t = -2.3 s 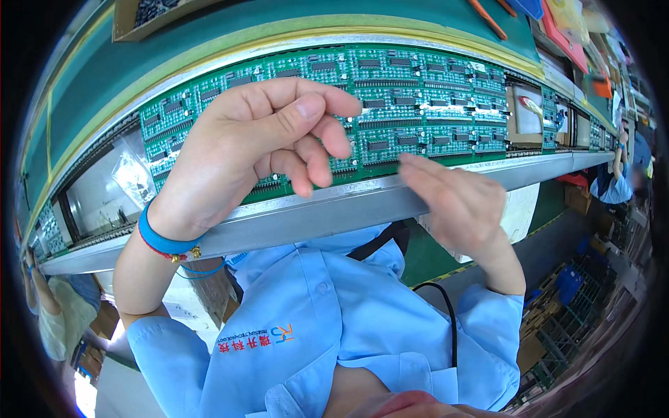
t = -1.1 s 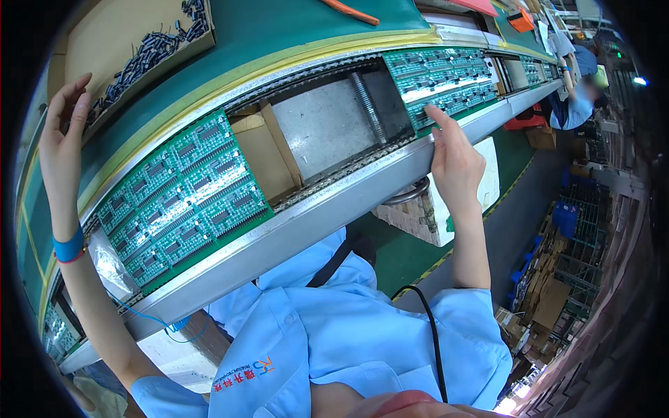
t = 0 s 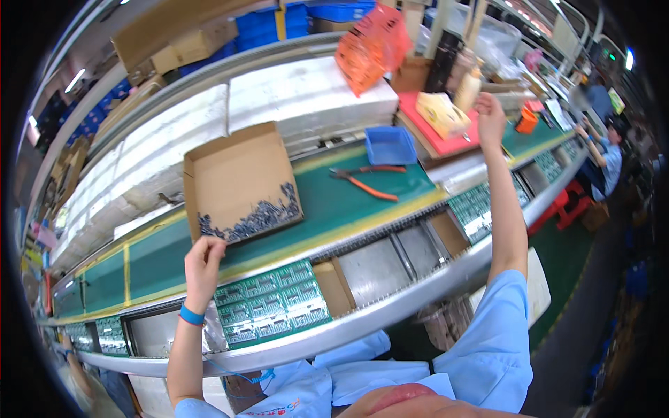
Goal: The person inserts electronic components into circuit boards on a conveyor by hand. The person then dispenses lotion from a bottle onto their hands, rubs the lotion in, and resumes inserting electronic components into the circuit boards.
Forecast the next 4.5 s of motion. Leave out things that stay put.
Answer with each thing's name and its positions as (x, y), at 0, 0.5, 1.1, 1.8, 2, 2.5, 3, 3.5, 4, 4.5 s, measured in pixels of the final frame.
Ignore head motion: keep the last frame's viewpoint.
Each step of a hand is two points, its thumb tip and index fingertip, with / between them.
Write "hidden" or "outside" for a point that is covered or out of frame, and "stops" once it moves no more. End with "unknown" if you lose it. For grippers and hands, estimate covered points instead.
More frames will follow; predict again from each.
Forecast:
cream lotion pump bottle: (468, 89) (461, 91) (406, 223) outside outside (303, 415) (306, 415) (299, 416) stops
left hand: (219, 244)/(221, 246) (223, 277)/(223, 277) (245, 310)/(261, 280) (207, 378)/(236, 350) (210, 381)/(239, 350) (218, 378)/(241, 345) (222, 380)/(242, 347) (222, 378)/(244, 350) (225, 382)/(252, 352) (226, 374)/(254, 345)
right hand: (478, 101)/(480, 94) (464, 67)/(467, 69) (434, 158)/(428, 87) (287, 412)/(266, 393) (289, 411)/(270, 396) (292, 400)/(276, 387) (293, 398)/(278, 386) (294, 400)/(267, 381) (295, 404)/(276, 398) (295, 402)/(281, 395)

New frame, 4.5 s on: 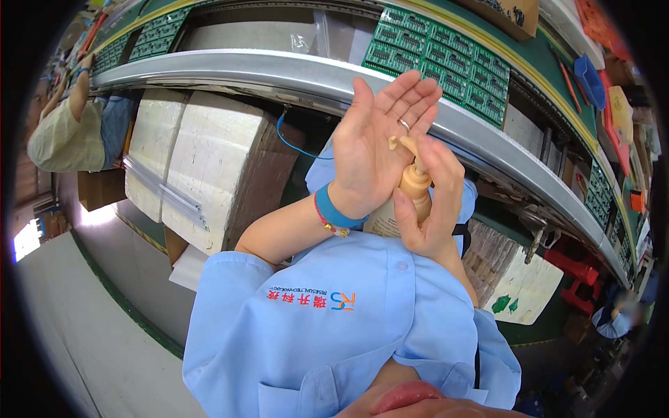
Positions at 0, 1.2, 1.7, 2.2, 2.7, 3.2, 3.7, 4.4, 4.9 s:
cream lotion pump bottle: (400, 207) (400, 210) (400, 208) (407, 209) (402, 201) (645, 184) (633, 148) hidden hidden
right hand: (402, 183)/(417, 154) (387, 200)/(414, 160) (387, 200)/(411, 159) (387, 207)/(418, 169) (390, 229)/(411, 170) unknown

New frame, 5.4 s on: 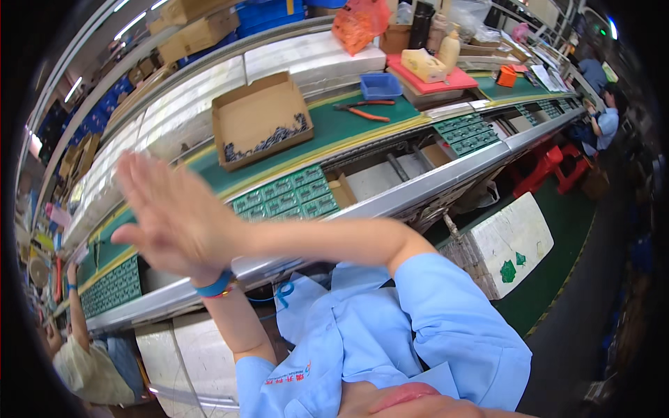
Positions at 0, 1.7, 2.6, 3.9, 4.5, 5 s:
left hand: (117, 243)/(126, 166) (310, 186)/(296, 159) (196, 214)/(208, 161) (170, 187)/(166, 134) (207, 197)/(235, 124) (218, 191)/(196, 166)
right hand: (130, 253)/(126, 157) (207, 187)/(215, 174) (145, 204)/(137, 89) (195, 202)/(177, 204) (198, 224)/(215, 230) (174, 178)/(169, 93)

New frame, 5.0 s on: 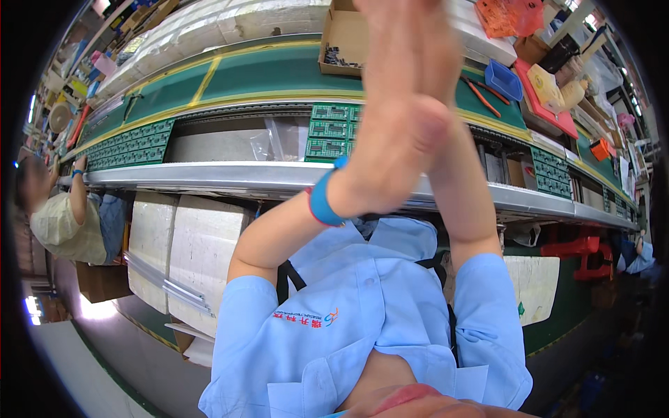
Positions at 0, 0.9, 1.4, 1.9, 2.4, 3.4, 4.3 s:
handful of small black capacitors: hidden hidden (381, 67) hidden hidden hidden (391, 140)
left hand: (332, 80)/(328, 40) (306, 30)/(370, 37) (379, 66)/(360, 55) (392, 64)/(385, 64) (374, 28)/(377, 28) (398, 76)/(410, 90) (410, 134)/(410, 147)
right hand: (367, 20)/outside outside (399, 78)/(395, 67) (408, 51)/(407, 50) (415, 47)/(413, 48) (435, 131)/(435, 126) (435, 130)/(431, 124)

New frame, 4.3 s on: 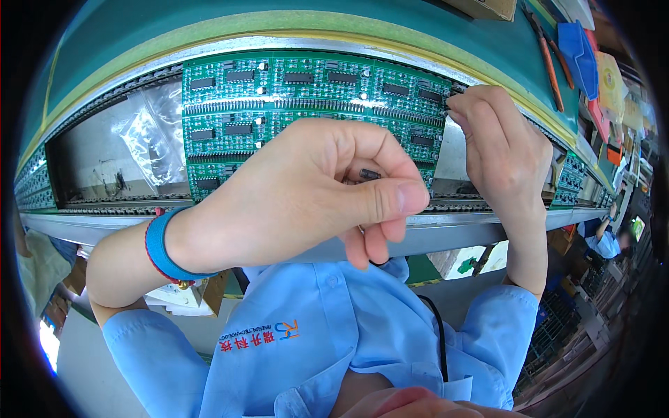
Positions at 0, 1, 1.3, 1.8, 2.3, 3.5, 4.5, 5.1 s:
handful of small black capacitors: (369, 176) (372, 223) (367, 221) (369, 218) (364, 210) hidden hidden hidden
small black capacitor: hidden (445, 145) (438, 150) (437, 150) (432, 154) hidden hidden hidden
small black capacitor: hidden (408, 234) (402, 235) (410, 238) (422, 231) (412, 208) hidden hidden
left hand: (421, 189)/(410, 197) (403, 243)/(424, 237) (400, 237)/(417, 233) (406, 237)/(415, 235) (413, 230)/(408, 234) (418, 174)/(396, 193) (245, 76)/(299, 79) (303, 138)/(318, 147)
right hand: (464, 112)/(462, 102) (456, 144)/(461, 144) (450, 152)/(458, 153) (450, 152)/(457, 154) (424, 234)/(437, 213) (428, 205)/(450, 185) (404, 88)/(394, 71) (356, 138)/(348, 97)

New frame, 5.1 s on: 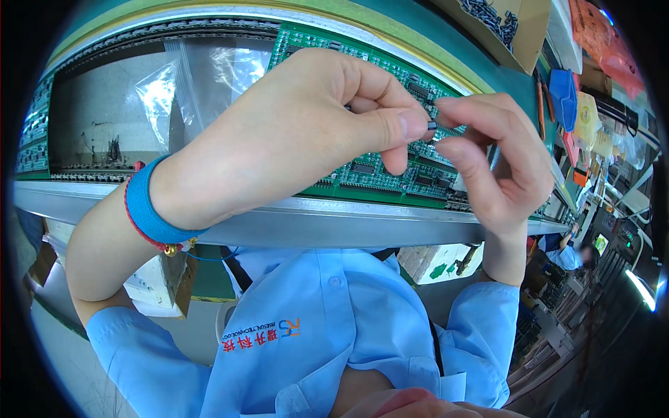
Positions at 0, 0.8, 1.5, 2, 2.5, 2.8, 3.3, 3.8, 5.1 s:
small black capacitor: (432, 125) (426, 140) hidden hidden hidden hidden hidden hidden hidden
small black capacitor: hidden hidden (422, 122) (452, 151) (414, 177) (413, 178) (412, 179) hidden hidden
left hand: (435, 128)/(413, 138) (405, 86)/(411, 81) (430, 110)/(420, 121) (426, 131)/(419, 133) (413, 71)/(412, 114) (426, 108)/(420, 119) (421, 92)/(429, 101) (422, 111)/(418, 126) outside/(362, 16)
right hand: (439, 138)/(449, 108) (436, 148)/(437, 139) (438, 142)/(451, 117) (439, 150)/(457, 144) (419, 181)/(426, 175) (420, 183)/(424, 175) (425, 185)/(421, 175) (439, 182)/(433, 164) (388, 71)/(386, 58)

